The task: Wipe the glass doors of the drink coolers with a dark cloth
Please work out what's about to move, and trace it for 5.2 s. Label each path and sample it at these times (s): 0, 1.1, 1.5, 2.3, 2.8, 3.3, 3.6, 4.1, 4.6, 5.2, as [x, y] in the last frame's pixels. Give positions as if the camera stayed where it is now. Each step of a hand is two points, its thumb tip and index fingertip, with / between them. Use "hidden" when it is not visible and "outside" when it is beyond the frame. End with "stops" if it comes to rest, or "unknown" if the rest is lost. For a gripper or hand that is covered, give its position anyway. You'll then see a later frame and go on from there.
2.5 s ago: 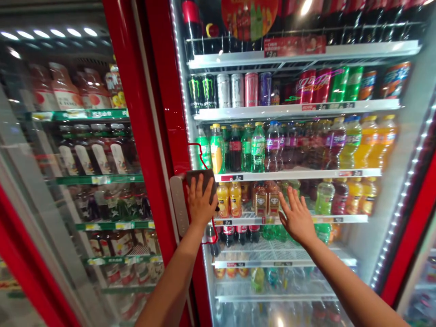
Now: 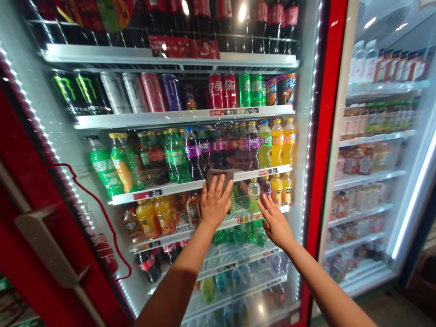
dark cleaning cloth: [219, 181] [251, 171] [270, 178] [280, 190] [286, 180] [298, 175] [316, 179] [314, 190] [291, 194] [295, 208]
left hand: [227, 199]/[231, 183] [260, 189]/[264, 172] [280, 194]/[279, 177] [255, 194]/[257, 179] [253, 193]/[259, 178] [254, 192]/[260, 177] [255, 192]/[260, 177] [254, 192]/[261, 177] stops
right hand: [267, 220]/[259, 201] [294, 210]/[290, 191] [301, 204]/[299, 185] [281, 202]/[275, 189] [290, 191]/[282, 178] [299, 187]/[294, 169] [309, 191]/[312, 172] [310, 202]/[313, 183] [292, 206]/[292, 192] [300, 220]/[291, 203]

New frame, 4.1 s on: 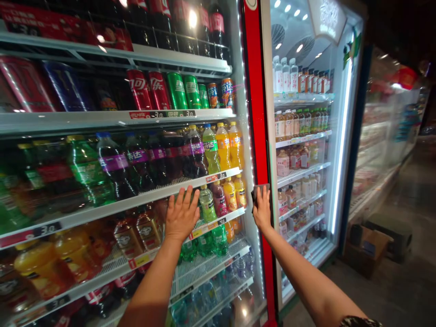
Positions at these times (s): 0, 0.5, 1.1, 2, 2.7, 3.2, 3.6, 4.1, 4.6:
dark cleaning cloth: [260, 194] [240, 202] [245, 216] [221, 231] [205, 227] [181, 241] [154, 266] [139, 281] [121, 295]
left hand: [198, 208]/[199, 191] [197, 208]/[199, 192] [199, 212]/[200, 193] [162, 277]/[168, 248] [122, 300]/[131, 266] [90, 321]/[100, 283] outside/[84, 299] outside/[71, 313] outside
right hand: [259, 207]/[258, 188] [243, 215]/[239, 200] [251, 228]/[239, 213] [230, 242]/[212, 231] [210, 245]/[193, 227] [187, 256]/[166, 240] [170, 277]/[132, 269] [150, 287]/[113, 290] [131, 299]/[89, 306]

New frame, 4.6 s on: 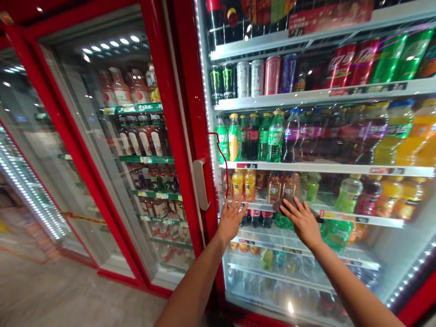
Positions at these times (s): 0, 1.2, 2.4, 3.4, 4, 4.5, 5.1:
dark cleaning cloth: [290, 209] [235, 188] [199, 165] [200, 170] [218, 173] [221, 209] [225, 206]
left hand: [237, 220]/[248, 204] [203, 211]/[213, 200] [195, 210]/[198, 193] [191, 208]/[188, 190] [194, 209]/[194, 192] [199, 209]/[202, 192] [199, 212]/[203, 195]
right hand: [292, 215]/[275, 204] [237, 203]/[226, 189] [201, 175]/[191, 168] [202, 180]/[191, 173] [219, 183]/[211, 177] [223, 216]/[214, 211] [226, 216]/[217, 209]

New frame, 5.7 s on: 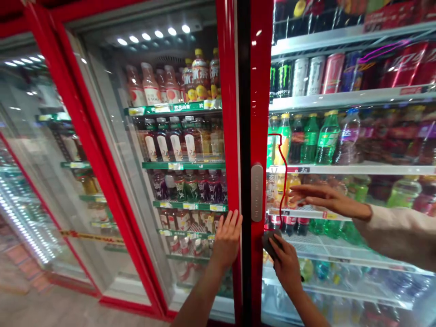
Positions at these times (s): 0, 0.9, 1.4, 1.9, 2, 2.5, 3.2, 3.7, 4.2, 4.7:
dark cleaning cloth: [272, 243] [183, 152] [190, 141] [179, 124] [175, 115] [155, 110] [119, 134] [103, 137] [91, 137] [53, 96]
left hand: [235, 234]/[242, 216] [156, 200]/[156, 185] [157, 182]/[155, 167] [147, 169]/[139, 154] [145, 167]/[136, 152] [132, 164]/[122, 148] [115, 168]/[109, 154] [107, 175]/[97, 159] [96, 179]/[86, 163] [92, 177]/[81, 161]
right hand: [279, 257]/[269, 239] [190, 160]/[179, 144] [193, 149]/[183, 132] [183, 135]/[169, 118] [179, 128]/[167, 109] [160, 125]/[148, 107] [124, 142]/[113, 133] [110, 145]/[95, 138] [101, 146]/[83, 140] [66, 107]/[51, 98]

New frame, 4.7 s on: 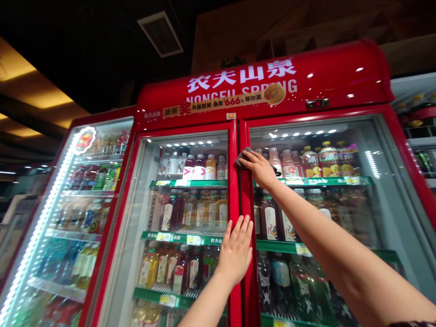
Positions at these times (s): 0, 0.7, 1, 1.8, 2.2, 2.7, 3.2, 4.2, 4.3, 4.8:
dark cleaning cloth: [245, 159] [248, 175] [263, 202] [263, 156] [260, 158] [272, 150] [295, 148] [337, 140] [325, 147] [339, 148]
left hand: [254, 246]/[253, 222] [255, 242]/[252, 217] [258, 244]/[256, 219] [265, 222]/[262, 199] [267, 209]/[263, 189] [267, 208]/[263, 189] [264, 206]/[264, 188] [314, 205]/[316, 183] [321, 205]/[322, 183] [334, 210]/[335, 187]
right hand: [252, 167]/[239, 161] [256, 187]/[241, 179] [267, 212]/[253, 202] [265, 166]/[257, 156] [265, 167]/[255, 160] [273, 160]/[264, 151] [292, 159]/[285, 148] [333, 153]/[326, 141] [328, 158]/[318, 147] [341, 160]/[331, 149]

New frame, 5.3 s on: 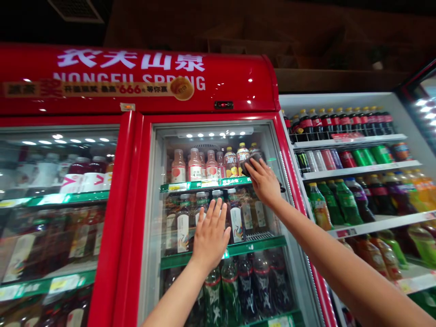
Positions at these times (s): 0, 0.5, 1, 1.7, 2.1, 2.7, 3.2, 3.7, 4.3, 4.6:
dark cleaning cloth: [253, 164] [268, 160] [265, 177] [254, 166] [237, 187] [208, 179] [176, 184] [149, 202] [150, 267] [155, 252]
left hand: [231, 227]/[227, 204] [228, 234]/[225, 210] [228, 237]/[224, 214] [220, 235]/[214, 212] [208, 243]/[202, 219] [171, 248]/[170, 221] [141, 264]/[136, 236] [132, 287]/[124, 254] [125, 325]/[124, 282] outside/[127, 286]
right hand: [257, 175]/[247, 161] [271, 169]/[265, 156] [270, 185]/[262, 174] [251, 180]/[246, 168] [237, 193]/[228, 190] [205, 190]/[198, 180] [179, 197]/[165, 187] [152, 215]/[138, 207] [147, 285]/[130, 279] [147, 285]/[135, 272]

